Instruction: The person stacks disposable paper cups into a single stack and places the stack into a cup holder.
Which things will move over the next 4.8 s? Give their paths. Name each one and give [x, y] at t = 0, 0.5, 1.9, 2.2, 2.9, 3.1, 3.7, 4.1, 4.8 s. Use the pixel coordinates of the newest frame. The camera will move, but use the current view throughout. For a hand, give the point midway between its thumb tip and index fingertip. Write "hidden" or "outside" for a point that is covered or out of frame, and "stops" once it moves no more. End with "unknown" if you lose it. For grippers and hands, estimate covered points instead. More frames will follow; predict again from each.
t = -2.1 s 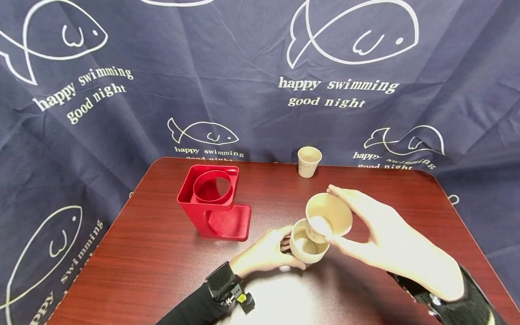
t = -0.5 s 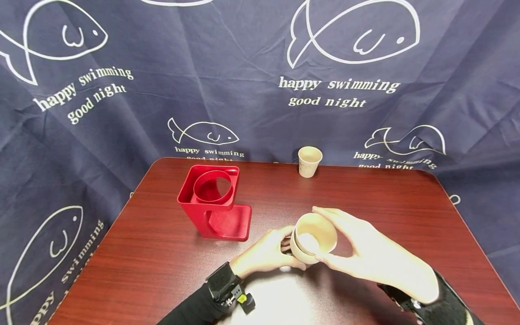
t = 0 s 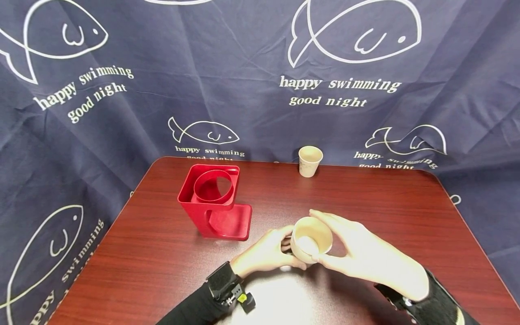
right hand: [311, 236] [310, 236] [319, 188] [318, 167] [320, 145] [319, 143] [313, 152] [310, 156] [310, 164]

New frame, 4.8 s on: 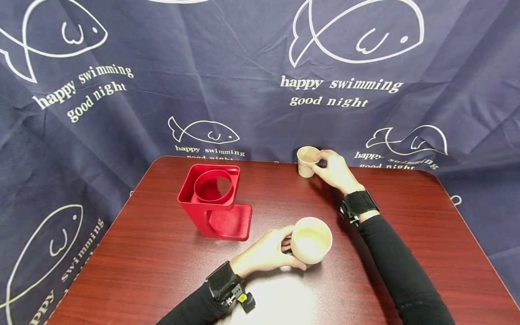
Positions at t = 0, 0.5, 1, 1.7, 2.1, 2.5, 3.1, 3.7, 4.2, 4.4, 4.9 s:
paper cup: [308, 162] [308, 162] [313, 165] [326, 178] [334, 183] [329, 199] [321, 221] [314, 232] [313, 236] stops
right hand: [311, 164] [313, 165] [319, 171] [335, 189] [344, 198] [343, 217] [336, 239] [326, 246] [321, 241] [316, 236] [309, 236]

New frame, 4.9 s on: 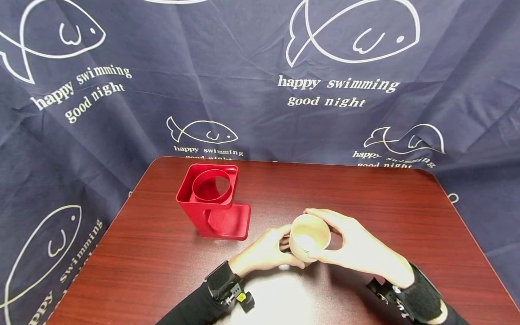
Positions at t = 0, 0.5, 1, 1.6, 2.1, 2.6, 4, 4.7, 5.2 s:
paper cup: [310, 236] [312, 230] [317, 218] [320, 207] [320, 206] [320, 206] [321, 206] [314, 183] [291, 154]
stack of paper cups: [309, 240] [311, 235] [315, 224] [317, 215] [316, 215] [316, 215] [316, 214] [311, 195] [288, 172]
left hand: [304, 250] [307, 245] [309, 238] [309, 228] [287, 226] [216, 180] [181, 183] stops
right hand: [307, 235] [310, 229] [314, 217] [317, 205] [316, 204] [318, 205] [320, 205] [313, 182] [289, 155]

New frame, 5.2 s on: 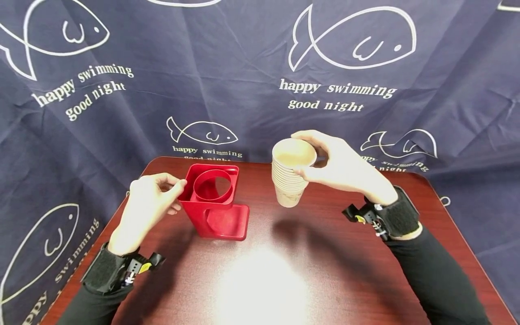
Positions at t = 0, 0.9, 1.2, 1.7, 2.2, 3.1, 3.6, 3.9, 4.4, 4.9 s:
paper cup: [293, 155] [242, 127] [222, 126] [208, 147] [208, 164] [211, 183] [215, 187] stops
stack of paper cups: [291, 172] [239, 149] [219, 149] [208, 164] [209, 179] [216, 194] [219, 199] stops
left hand: [182, 185] [182, 185] [181, 185] [180, 186] [180, 187] [182, 187] [182, 186] [182, 184] [184, 199] [184, 206]
right hand: [292, 155] [241, 125] [221, 125] [205, 146] [206, 166] [209, 191] [224, 195] [234, 208] [243, 226] [238, 234]

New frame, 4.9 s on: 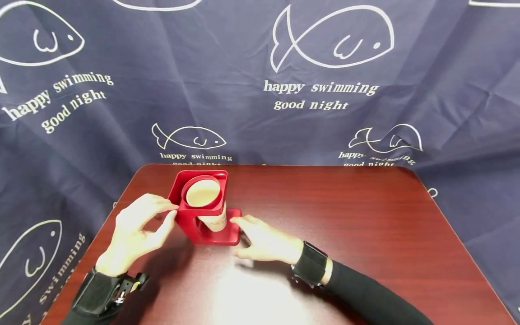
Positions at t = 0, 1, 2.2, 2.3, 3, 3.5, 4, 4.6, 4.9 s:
paper cup: [203, 193] [203, 193] [208, 189] [210, 187] [221, 177] [229, 169] [236, 161] [245, 153] [250, 149]
stack of paper cups: [208, 204] [208, 204] [212, 200] [214, 199] [224, 190] [233, 183] [239, 175] [247, 168] [251, 165]
red cup holder: [202, 208] [202, 208] [207, 203] [208, 202] [219, 192] [228, 184] [235, 177] [243, 169] [247, 165]
left hand: [170, 215] [168, 214] [175, 209] [177, 207] [190, 194] [201, 185] [209, 175] [220, 166] [226, 162]
right hand: [228, 239] [229, 247] [234, 240] [235, 239] [241, 227] [247, 219] [252, 210] [260, 200] [264, 196]

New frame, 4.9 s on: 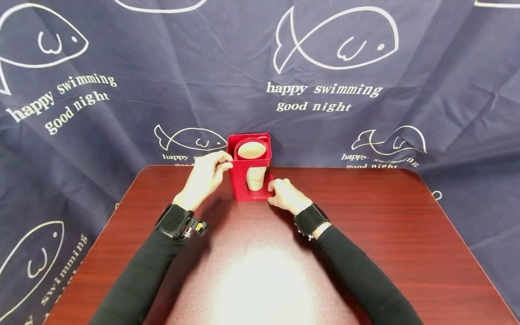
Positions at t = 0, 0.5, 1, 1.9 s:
paper cup: [252, 151] [255, 146] [257, 143] [259, 142]
stack of paper cups: [253, 166] [256, 162] [258, 159] [260, 158]
red cup holder: [249, 167] [253, 162] [255, 160] [257, 158]
left hand: [229, 164] [232, 158] [234, 155] [235, 151]
right hand: [266, 197] [268, 193] [271, 189] [271, 188]

